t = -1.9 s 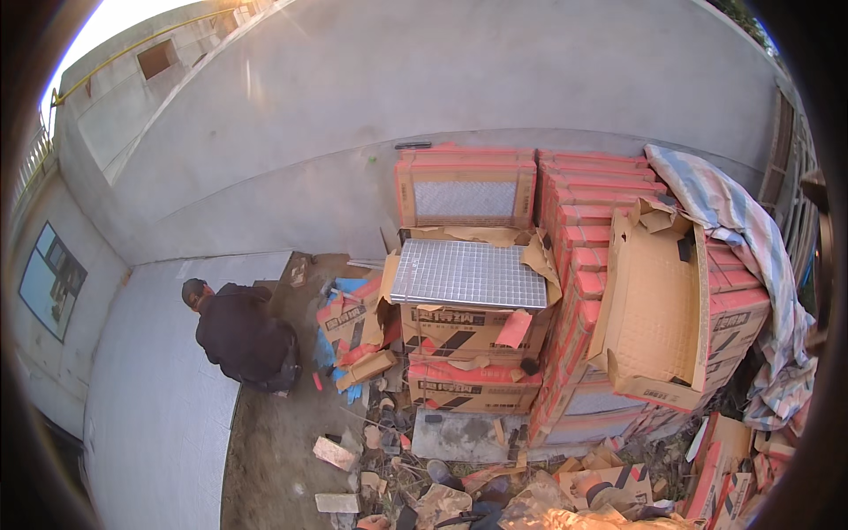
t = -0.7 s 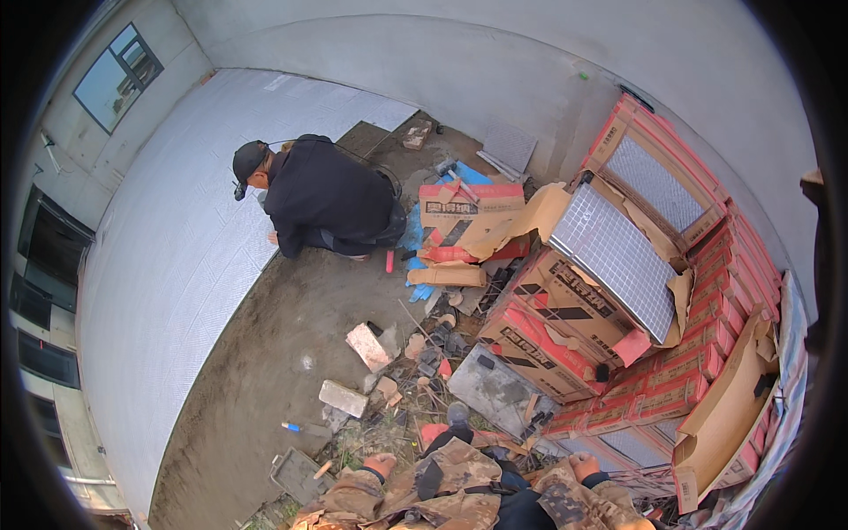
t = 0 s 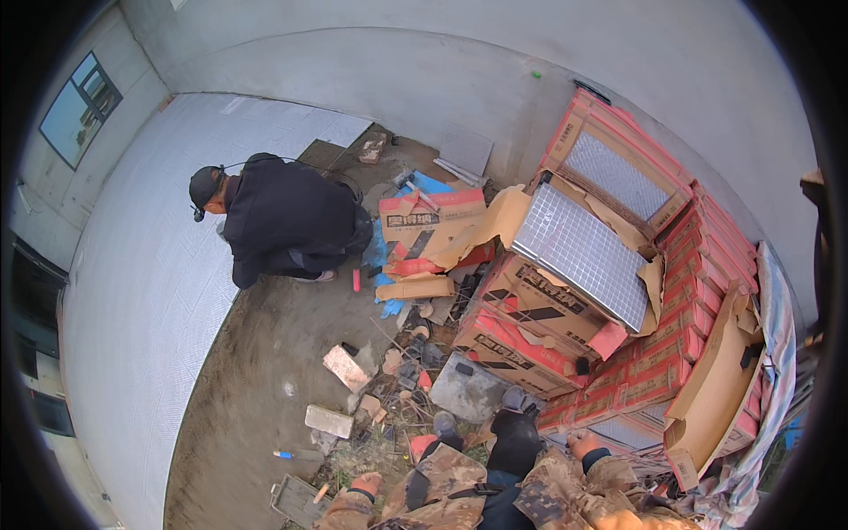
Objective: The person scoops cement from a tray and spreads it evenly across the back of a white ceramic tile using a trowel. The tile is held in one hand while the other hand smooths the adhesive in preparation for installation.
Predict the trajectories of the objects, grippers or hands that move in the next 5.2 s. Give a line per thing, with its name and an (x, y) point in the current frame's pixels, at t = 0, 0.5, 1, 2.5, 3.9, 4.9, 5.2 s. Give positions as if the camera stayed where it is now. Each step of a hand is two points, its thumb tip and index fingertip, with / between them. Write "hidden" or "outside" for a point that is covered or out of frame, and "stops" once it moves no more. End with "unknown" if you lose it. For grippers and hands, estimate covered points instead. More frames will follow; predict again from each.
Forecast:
white ceramic tile with grid-patterned back: (583, 256) (583, 256) (583, 256) (578, 258) (568, 291) (570, 297) (565, 326)
left hand: (378, 474)/(379, 475) (399, 444)/(402, 446) (427, 407)/(427, 408) (518, 250)/(509, 237) (497, 249)/(486, 251) (501, 238)/(494, 255) (449, 290)/(449, 312)
right hand: (569, 437)/(569, 440) (587, 403)/(586, 405) (621, 340)/(617, 343) (635, 332)/(634, 337) (616, 372)/(602, 381) (634, 357)/(620, 371) (647, 364)/(632, 376)

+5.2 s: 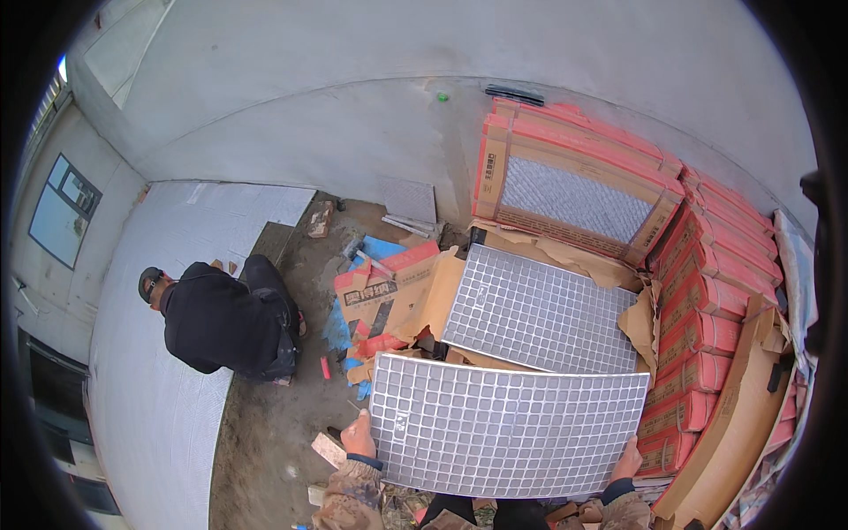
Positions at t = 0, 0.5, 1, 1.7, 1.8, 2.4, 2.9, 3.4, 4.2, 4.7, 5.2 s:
white ceramic tile with grid-patterned back: (506, 431) (439, 501) outside outside outside outside outside outside outside (321, 508) (334, 486)
left hand: (362, 411)/(366, 433) outside outside outside outside outside outside outside outside outside outside
right hand: (637, 436)/(619, 449) (590, 420)/(591, 437) (535, 447)/(551, 462) (403, 489)/(431, 497) (395, 487)/(423, 495) (354, 462)/(379, 470) (341, 473)/(367, 480) (338, 491)/(364, 493) (329, 454)/(352, 461) (366, 439)/(368, 433) (367, 424)/(376, 422)

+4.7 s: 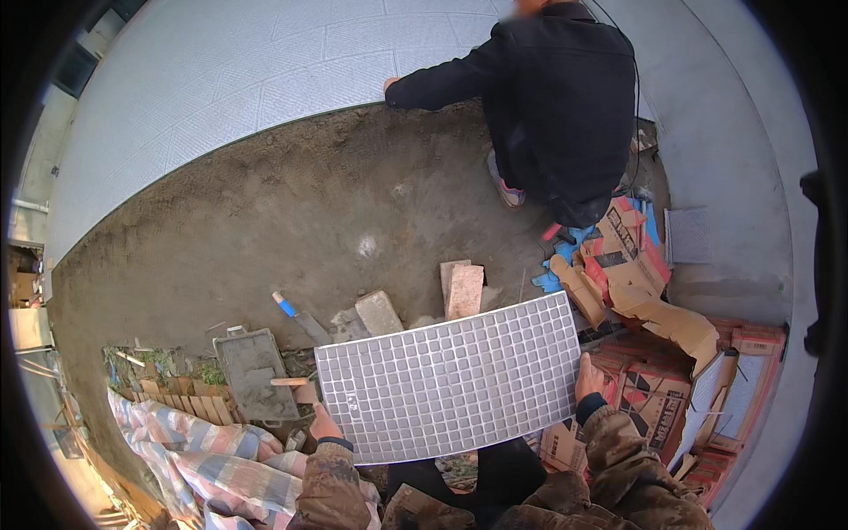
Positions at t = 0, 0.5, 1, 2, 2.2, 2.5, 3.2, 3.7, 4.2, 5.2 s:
white ceramic tile with grid-patterned back: (450, 380) (426, 333) (422, 312) stops
left hand: (314, 401)/(332, 421) (325, 355)/(328, 369) (323, 345)/(333, 349) (352, 388)/(351, 386) (380, 431)/(377, 430) (382, 460)/(379, 461) (358, 464)/(357, 467) (351, 453)/(355, 457) (358, 458)/(360, 462) (371, 460)/(367, 454)
right hand: (582, 362)/(583, 357) (535, 320)/(536, 323) (522, 296)/(519, 313) (531, 335)/(533, 336) (535, 378)/(538, 385) (535, 388)/(536, 397) (555, 355)/(551, 370) (568, 357)/(560, 374) (566, 350)/(559, 368) (564, 353)/(559, 363)

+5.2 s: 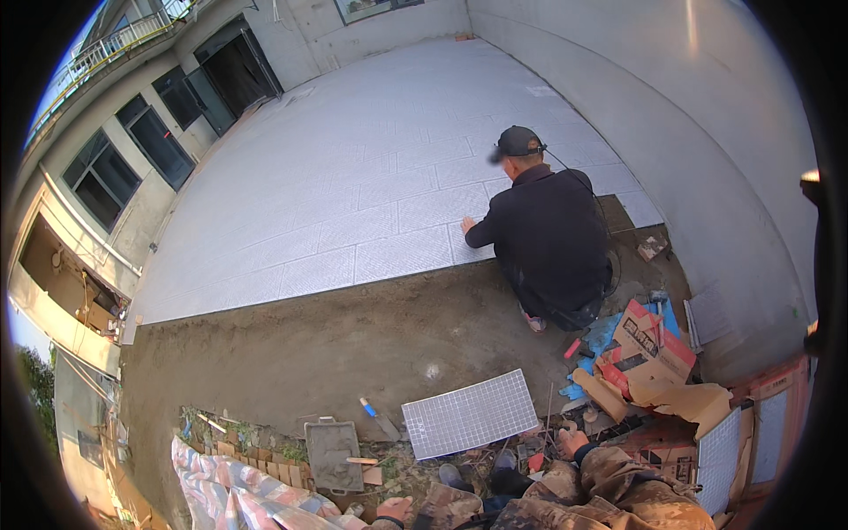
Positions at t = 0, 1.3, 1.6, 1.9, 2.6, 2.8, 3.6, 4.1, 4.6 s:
left hand: (412, 499)/(410, 500) outside outside outside outside outside outside outside outside
right hand: (559, 433)/(558, 442) (480, 469)/(493, 474) (494, 454)/(498, 458) (498, 459)/(504, 458) (497, 452)/(500, 457) (495, 451)/(499, 456) (451, 472)/(460, 470) (441, 488)/(450, 490) (428, 472)/(442, 471)

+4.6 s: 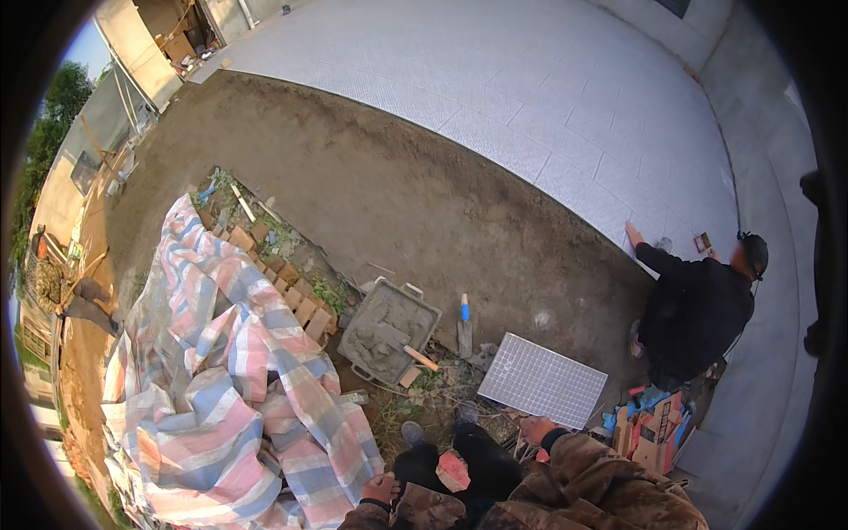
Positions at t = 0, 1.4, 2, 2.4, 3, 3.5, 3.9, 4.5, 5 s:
wooden-handled trowel: (403, 347) (395, 344) (392, 322) (398, 337) (383, 351) (376, 347) (376, 347) (391, 352) (453, 366)
left hand: (390, 474)/(394, 478) (458, 442)/(458, 442) (449, 434)/(450, 433) (448, 432)/(449, 430) (446, 430)/(447, 427) (444, 428)/(444, 425) (445, 428)/(445, 425) (452, 429)/(453, 428) (457, 441)/(457, 437)
right hand: (517, 425)/(523, 429) (415, 367)/(418, 365) (412, 336)/(412, 329) (427, 347)/(422, 340) (399, 370)/(406, 371) (385, 360)/(392, 360) (385, 361)/(391, 359) (404, 372)/(406, 368) (466, 394)/(470, 389)

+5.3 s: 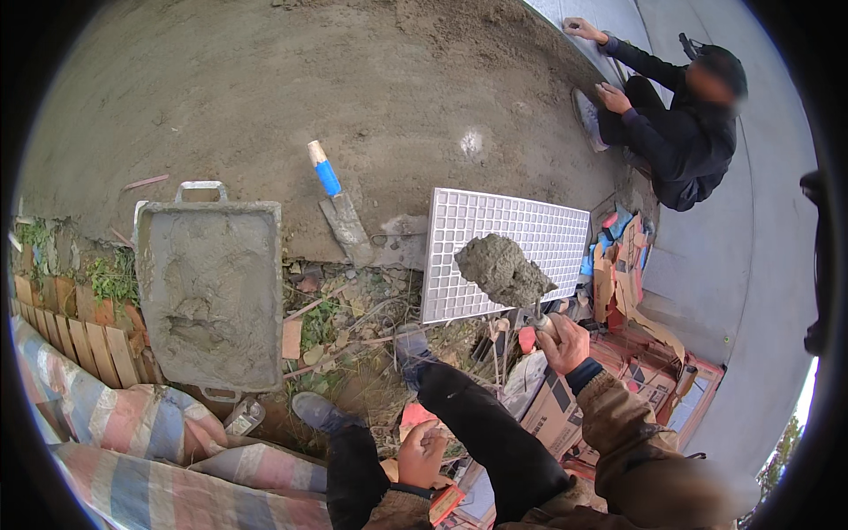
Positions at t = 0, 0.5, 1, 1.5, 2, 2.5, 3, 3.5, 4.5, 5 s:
wooden-handled trowel: (530, 299) (570, 277) (294, 328) (279, 360) (255, 366) (248, 376) (277, 365) (528, 318) (612, 296) (649, 335)
left hand: (442, 436)/(436, 423) (441, 431)/(432, 419) (450, 430)/(443, 417) (454, 437)/(445, 420) (445, 443)/(437, 422) (449, 447)/(442, 427) (450, 430)/(444, 414) (409, 448)/(401, 441) outside/(383, 523) outside/(311, 515)
right hand: (541, 333)/(548, 318) (568, 318)/(577, 299) (327, 350)/(319, 322) (297, 378)/(306, 366) (266, 382)/(274, 373) (260, 390)/(261, 375) (303, 387)/(294, 360) (544, 352)/(547, 328) (607, 335)/(613, 319) (638, 379)/(642, 362)

